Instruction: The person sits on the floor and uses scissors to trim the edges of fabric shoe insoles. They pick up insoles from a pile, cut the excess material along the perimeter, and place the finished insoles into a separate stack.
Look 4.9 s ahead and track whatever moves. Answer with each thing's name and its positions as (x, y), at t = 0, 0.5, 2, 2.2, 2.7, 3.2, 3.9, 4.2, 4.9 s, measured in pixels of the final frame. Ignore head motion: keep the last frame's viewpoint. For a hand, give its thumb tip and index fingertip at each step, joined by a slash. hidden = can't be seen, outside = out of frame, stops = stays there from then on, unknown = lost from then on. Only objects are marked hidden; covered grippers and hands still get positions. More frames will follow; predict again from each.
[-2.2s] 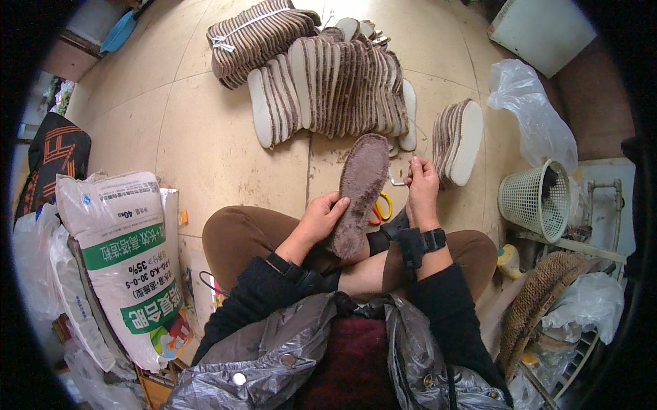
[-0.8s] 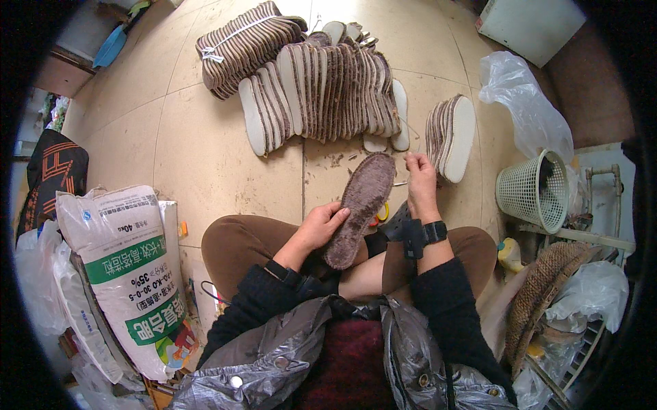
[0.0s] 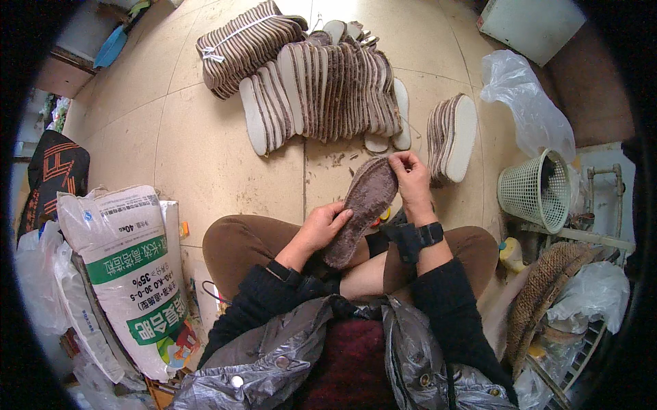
orange and yellow scissors: (383, 215) (383, 215) (353, 185) (362, 201) (368, 213) (373, 222) hidden hidden hidden
brown fleece insole: (363, 209) (352, 195) (326, 179) (334, 183) (378, 179) (362, 181) (347, 160) (340, 150) (364, 144)
brown fleece insole: hidden hidden hidden hidden (328, 174) (329, 175) (352, 184) (354, 180) (354, 202)
left hand: (350, 212)/(347, 213) (338, 197)/(341, 202) (315, 183)/(323, 189) (322, 187)/(329, 191) (328, 192)/(319, 167) (325, 190)/(314, 169) (341, 200)/(326, 171) (340, 198)/(324, 168) (352, 209)/(342, 188)
right hand: (394, 155)/(392, 158) (378, 164)/(376, 175) (345, 192)/(354, 196) (359, 180)/(360, 188) (379, 170)/(380, 164) (366, 177)/(364, 168) (361, 178)/(353, 168) (352, 185)/(345, 178) (365, 173)/(358, 170)

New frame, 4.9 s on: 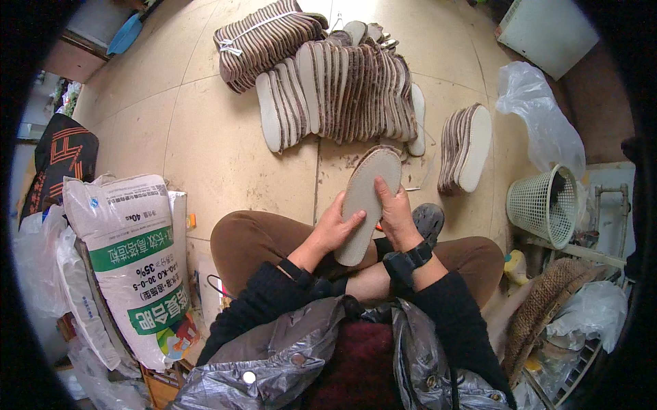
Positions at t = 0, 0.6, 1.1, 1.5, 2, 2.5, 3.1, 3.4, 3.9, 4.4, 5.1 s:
orange and yellow scissors: hidden (376, 199) (386, 181) (394, 181) (399, 178) (380, 194) stops
brown fleece insole: (366, 205) (327, 183) (342, 189) (347, 192) (351, 196) (346, 192) (374, 202) (396, 180) (498, 147) (494, 137) (479, 135)
left hand: (364, 213)/(354, 190) (327, 182)/(325, 172) (339, 192)/(337, 179) (344, 197)/(340, 179) (347, 200)/(343, 182) (343, 196)/(338, 180) (362, 209)/(365, 203) (365, 216)/(366, 208) (358, 205)/(359, 200) (361, 214)/(360, 207) (359, 210)/(357, 203)
right hand: (379, 178)/(372, 173) (383, 208)/(388, 192) (386, 182)/(378, 173) (386, 191)/(386, 174) (384, 184)/(391, 172) (377, 198)/(383, 186) (393, 169)/(391, 161) (420, 161)/(415, 151) (498, 151)/(507, 143) (494, 149)/(499, 135) (463, 142)/(479, 133)

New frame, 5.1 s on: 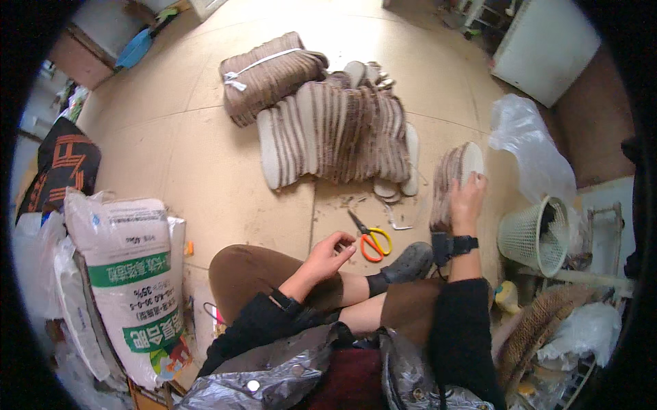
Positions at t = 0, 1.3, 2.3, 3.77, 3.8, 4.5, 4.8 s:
orange and yellow scissors: (368, 235) (357, 226) (360, 232) hidden hidden (381, 248) (381, 248)
brown fleece insole: (470, 174) (469, 188) stops
dark brown fleece insole: hidden hidden (297, 130) (360, 207) (357, 207) (377, 234) (377, 233)
left hand: (353, 248)/(351, 241) (312, 155)/(296, 146) (296, 156)/(293, 149) (331, 233)/(336, 226) (331, 234)/(335, 228) (354, 255)/(354, 251) (355, 254)/(354, 251)
right hand: (454, 181)/(470, 172) (361, 241)/(368, 221) (361, 244)/(367, 228) (359, 228)/(352, 225) (355, 230)/(349, 229) (420, 193)/(411, 187) (419, 193)/(410, 187)

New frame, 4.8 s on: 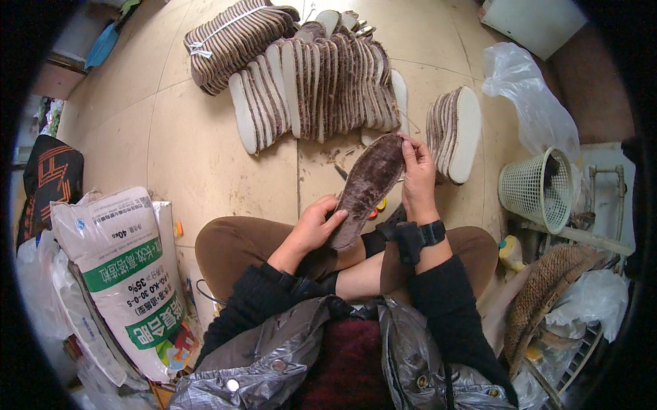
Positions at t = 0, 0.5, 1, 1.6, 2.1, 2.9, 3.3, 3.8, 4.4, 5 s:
orange and yellow scissors: (376, 206) (376, 206) (357, 199) (388, 174) (390, 166) (403, 163) (405, 165) (374, 175) (388, 166) (389, 165)
dark brown fleece insole: (368, 189) (363, 183) (337, 164) (308, 157) (324, 169) (324, 169) (321, 166) (305, 155) (322, 164) (321, 164)
left hand: (346, 213)/(345, 209) (341, 209)/(340, 206) (319, 197)/(321, 192) (287, 191)/(289, 186) (298, 199)/(296, 195) (300, 199)/(299, 195) (297, 194)/(300, 190) (274, 184)/(288, 173) (287, 190)/(299, 180) (285, 192)/(296, 179)
right hand: (410, 141)/(400, 135) (411, 150)/(406, 150) (367, 200)/(361, 178) (376, 174)/(378, 153) (372, 176)/(380, 154) (387, 157)/(386, 149) (382, 157)/(396, 147) (360, 167)/(360, 163) (367, 160)/(373, 156) (360, 161)/(373, 155)

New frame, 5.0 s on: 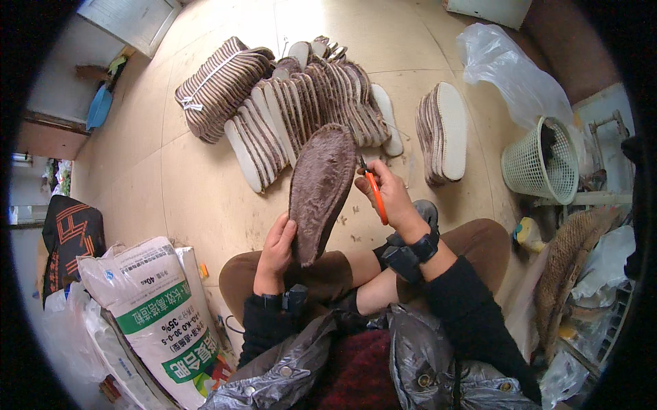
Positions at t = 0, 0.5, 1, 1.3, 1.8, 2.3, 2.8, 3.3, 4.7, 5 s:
orange and yellow scissors: (371, 181) (368, 196) (363, 226) stops
dark brown fleece insole: (320, 191) (311, 187) (332, 192) (351, 182) (322, 182) (333, 186) (348, 190) (331, 183) (317, 193) (318, 191)
brown fleece insole: hidden (336, 182) (311, 181) (296, 181) (350, 190) (352, 195) (362, 210) (354, 198) (368, 181) (368, 194)
left hand: (292, 222)/(300, 209) (285, 219)/(295, 208) (301, 221)/(310, 212) (286, 209)/(293, 199) (318, 218)/(326, 212) (337, 225)/(332, 221) (343, 234)/(340, 229) (332, 225)/(331, 220) (313, 211)/(320, 213) (312, 210)/(298, 186)
right hand: (352, 182)/(366, 173) (360, 196)/(369, 192) (354, 180)/(338, 179) (360, 178)/(344, 175) (360, 177)/(346, 175) (350, 188)/(397, 139) (375, 168)/(378, 166) (402, 146)/(398, 156) (376, 168)/(370, 164) (369, 183)/(362, 177)

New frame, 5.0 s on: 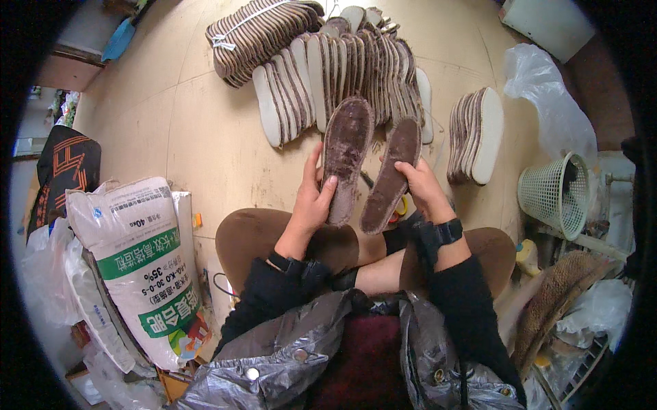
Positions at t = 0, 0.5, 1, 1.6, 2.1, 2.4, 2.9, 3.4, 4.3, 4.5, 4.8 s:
dark brown fleece insole: (345, 159) (351, 163) (380, 165) (391, 169) (407, 168) (396, 169) (397, 161) (387, 155) (394, 170) stops
brown fleece insole: (392, 174) (381, 178) (396, 161) (405, 149) (403, 179) (380, 203) hidden hidden hidden hidden hidden
left hand: (334, 177)/(325, 149) (336, 178)/(333, 157) (359, 204)/(363, 175) (363, 208)/(358, 202) (352, 188)/(345, 194) (361, 201)/(363, 191) (318, 171)/(326, 185) (358, 192)/(352, 179) (365, 202)/(359, 191) stops
right hand: (397, 163)/(390, 156) (385, 162)/(376, 154) (378, 164)/(374, 158) (375, 166)/(389, 152) (424, 148)/(410, 154) (405, 153)/(391, 153) (407, 151)/(383, 145) (390, 156)/(376, 143) (413, 142)/(411, 135) (411, 144)/(405, 137) (408, 147)/(406, 134)

